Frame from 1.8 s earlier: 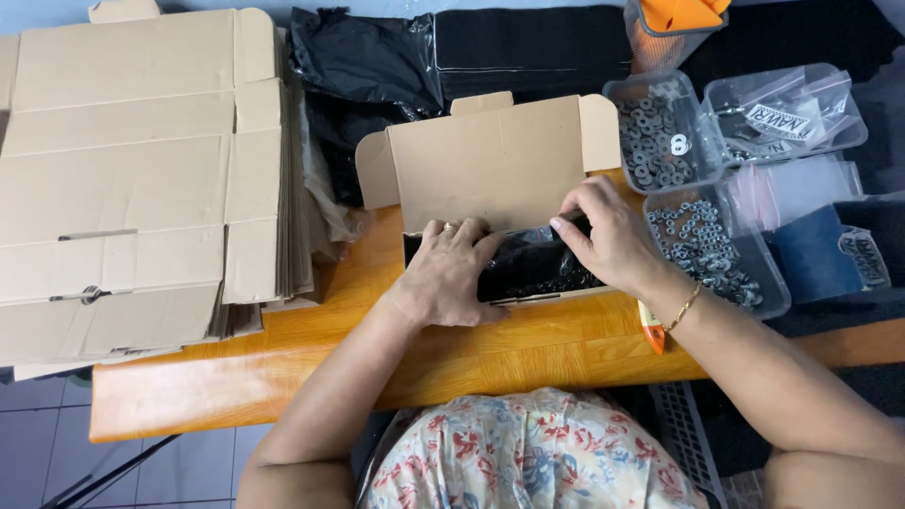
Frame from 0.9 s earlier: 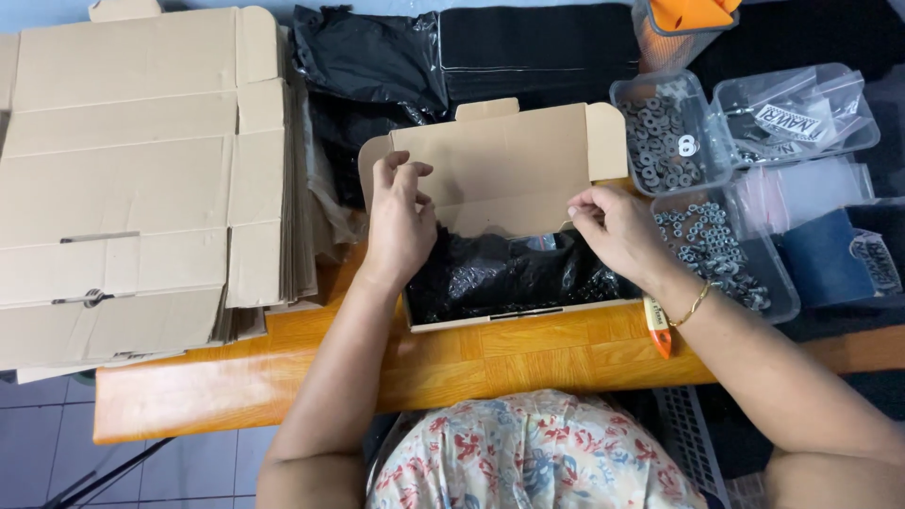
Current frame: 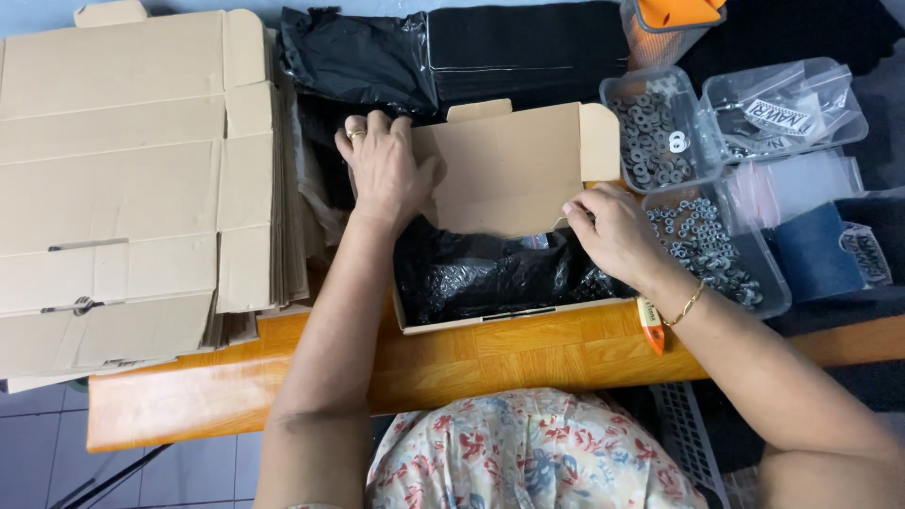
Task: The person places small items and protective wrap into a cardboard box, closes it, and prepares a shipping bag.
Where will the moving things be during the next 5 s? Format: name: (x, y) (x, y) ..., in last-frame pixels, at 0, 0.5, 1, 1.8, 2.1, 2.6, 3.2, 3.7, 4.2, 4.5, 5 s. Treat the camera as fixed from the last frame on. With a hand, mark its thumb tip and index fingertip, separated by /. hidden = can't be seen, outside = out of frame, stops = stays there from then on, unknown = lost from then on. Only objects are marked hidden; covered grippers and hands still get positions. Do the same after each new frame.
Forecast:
brown cardboard mailer box: (502, 236) (508, 236) (516, 247) (508, 240) (504, 241) (494, 272) (497, 259) (496, 278) (501, 271) (498, 265) (498, 258)
black plastic-wrapped bundle: (503, 271) (503, 271) (514, 265) (509, 253) (505, 267) (495, 305) (497, 278) (493, 314) (499, 293) (498, 285) (495, 274)
left hand: (434, 168)/(408, 127) (435, 183)/(413, 167) (444, 199)/(421, 187) (443, 300)/(392, 212) (441, 294)/(374, 221) (383, 270)/(374, 216) (398, 244)/(383, 228) (390, 293)/(337, 250) (381, 266)/(369, 255) (381, 263)/(367, 250) (378, 243)/(366, 233)
right hand: (566, 208)/(567, 209) (576, 212)/(585, 192) (615, 188)/(611, 180) (620, 185)/(622, 180) (627, 223)/(627, 213) (617, 241)/(618, 211) (629, 221)/(640, 229) (622, 259)/(629, 224) (617, 254)/(618, 220) stops

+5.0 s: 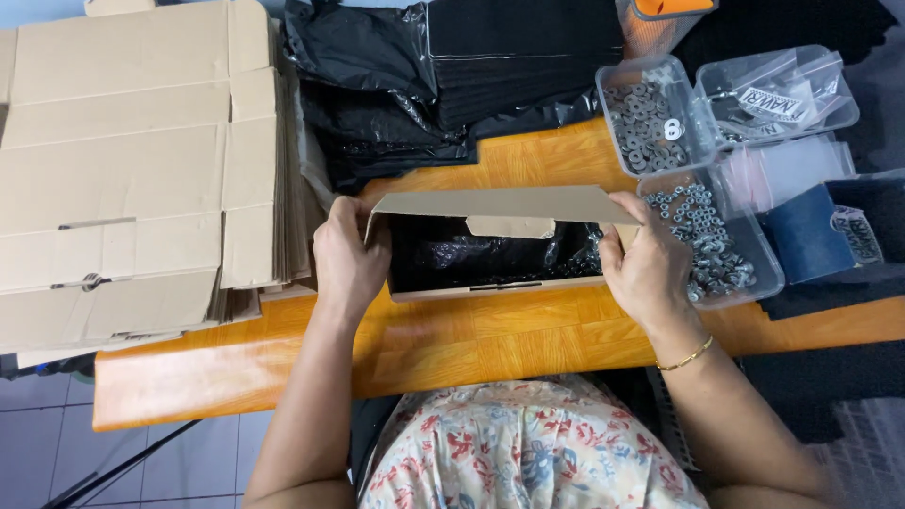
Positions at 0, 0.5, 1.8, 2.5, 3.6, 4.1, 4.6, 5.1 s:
brown cardboard mailer box: (498, 240) (499, 239) (499, 235) (505, 237) (491, 181) stops
black plastic-wrapped bundle: (495, 257) (497, 256) (503, 260) (506, 276) (537, 204) hidden hidden hidden
left hand: (380, 226)/(368, 216) (386, 225)/(374, 219) (415, 231)/(380, 203) (427, 292)/(403, 236) (462, 230)/(423, 166) (468, 229)/(432, 176) (467, 223)/(435, 178) (469, 221)/(439, 179)
right hand: (611, 232)/(613, 198) (609, 230)/(613, 195) (605, 231)/(607, 194) (607, 271)/(637, 214) (578, 203)/(586, 166) (566, 206)/(563, 159) (514, 215)/(502, 187) (511, 213)/(505, 186)

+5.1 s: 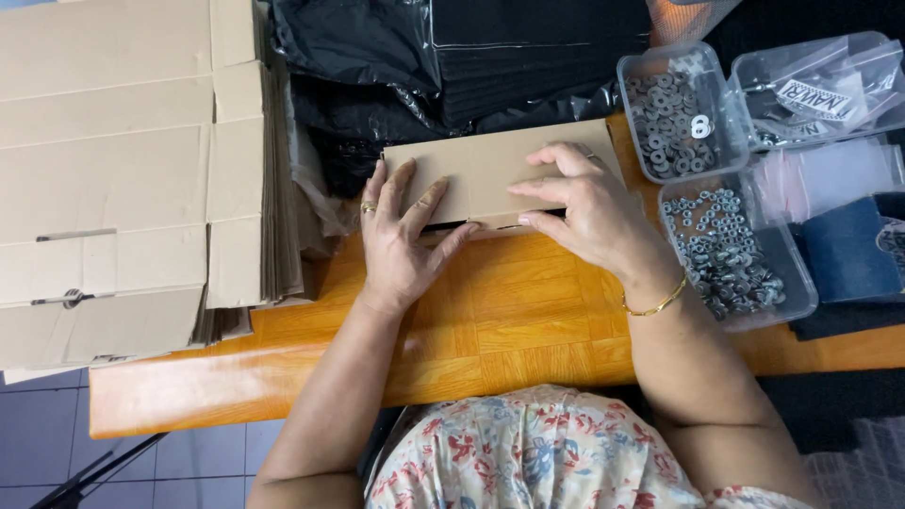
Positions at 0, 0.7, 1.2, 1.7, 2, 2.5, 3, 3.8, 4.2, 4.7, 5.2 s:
left hand: (476, 228)/(445, 184) (472, 219)/(444, 188) (482, 226)/(455, 203) (482, 224)/(463, 202) (484, 226)/(464, 202) (487, 226)/(470, 208) (495, 229)/(487, 212) (490, 223)/(486, 213) (487, 221)/(485, 213) (490, 225)/(484, 218) (490, 224)/(484, 220)
right hand: (522, 220)/(516, 191) (523, 216)/(515, 188) (521, 222)/(518, 190) (521, 219)/(518, 182) (523, 219)/(521, 184) (523, 221)/(521, 186) (531, 222)/(521, 195) (529, 219)/(523, 197) (516, 236)/(519, 229) (523, 241)/(526, 231) (521, 235)/(518, 226)

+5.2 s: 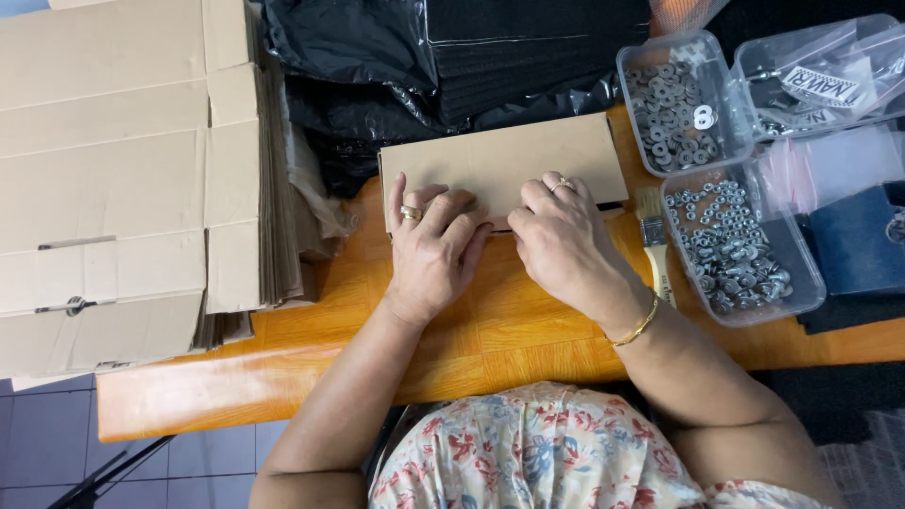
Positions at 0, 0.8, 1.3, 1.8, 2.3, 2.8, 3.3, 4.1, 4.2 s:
left hand: (489, 223)/(483, 218) (497, 232)/(482, 216) (497, 227)/(484, 213) (488, 235)/(485, 214) (494, 228)/(485, 208) (497, 224)/(488, 211) (494, 227)/(487, 221) (501, 234)/(504, 212) (504, 235)/(502, 205)
right hand: (522, 232)/(518, 223) (515, 238)/(524, 234) (512, 236)/(520, 236) (518, 231)/(520, 235) (515, 231)/(520, 234) (516, 229)/(522, 232) (514, 228)/(520, 228) (524, 211)/(521, 202) (541, 181)/(524, 175)

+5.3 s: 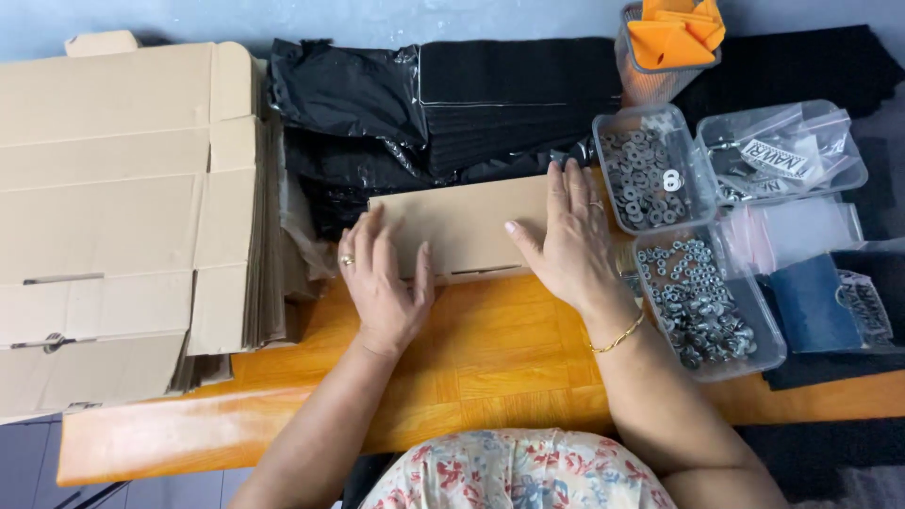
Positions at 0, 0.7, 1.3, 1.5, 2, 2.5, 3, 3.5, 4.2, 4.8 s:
brown cardboard mailer box: (488, 229) (483, 258) (487, 263) (486, 261) (486, 263) (486, 263) (481, 264) (482, 284) (496, 290) (522, 294)
left hand: (429, 246)/(403, 221) (419, 256)/(364, 206) (459, 271)/(438, 219) (458, 271)/(436, 215) (458, 274)/(439, 216) (466, 274)/(439, 214) (464, 274)/(439, 215) (455, 284)/(439, 226) (438, 290)/(419, 233) (395, 212)/(364, 189)
right hand: (507, 226)/(552, 164) (515, 244)/(551, 194) (424, 309)/(453, 230) (453, 291)/(483, 220) (431, 297)/(472, 222) (523, 269)/(558, 206) (488, 287)/(522, 214) (502, 344)/(490, 241) (520, 352)/(567, 251) (499, 292)/(493, 226)

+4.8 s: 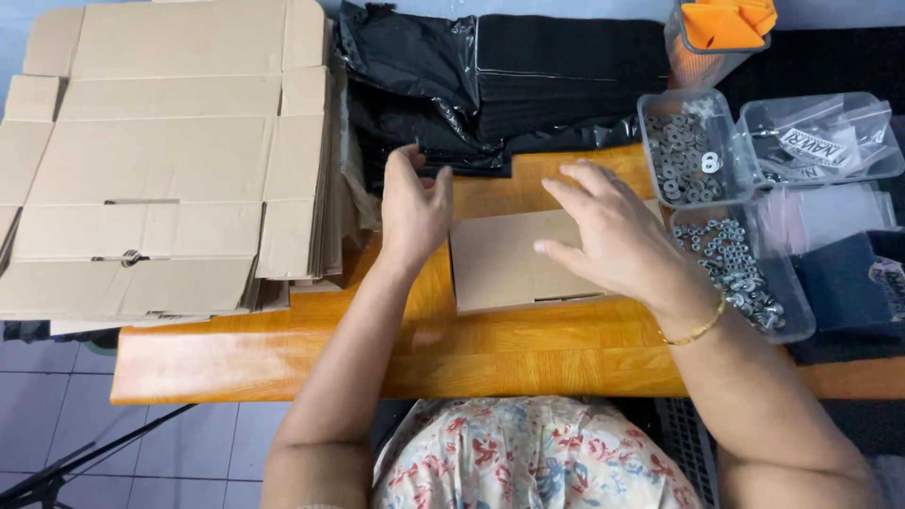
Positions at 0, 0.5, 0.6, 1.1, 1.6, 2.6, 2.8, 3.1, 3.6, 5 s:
black plastic shipping bag: (414, 96) (408, 82) (407, 81) (410, 76) (406, 73) (409, 74) (411, 68) (417, 72) (412, 85) (412, 86)
left hand: (443, 172)/(414, 149) (406, 144)/(396, 145) (400, 143)/(397, 146) (410, 133)/(400, 133) (399, 123)/(411, 138) (408, 138)/(405, 134) (408, 139)/(391, 131) (430, 154)/(410, 158) (417, 151)/(391, 144) (414, 149)/(419, 167)
right hand: (541, 249)/(540, 187) (427, 148)/(418, 136) (423, 156)/(423, 130) (437, 123)/(437, 130) (432, 125)/(442, 117) (430, 140)/(430, 124) (436, 123)/(439, 123) (439, 113)/(453, 122) (432, 132)/(439, 124) (422, 145)/(424, 128)

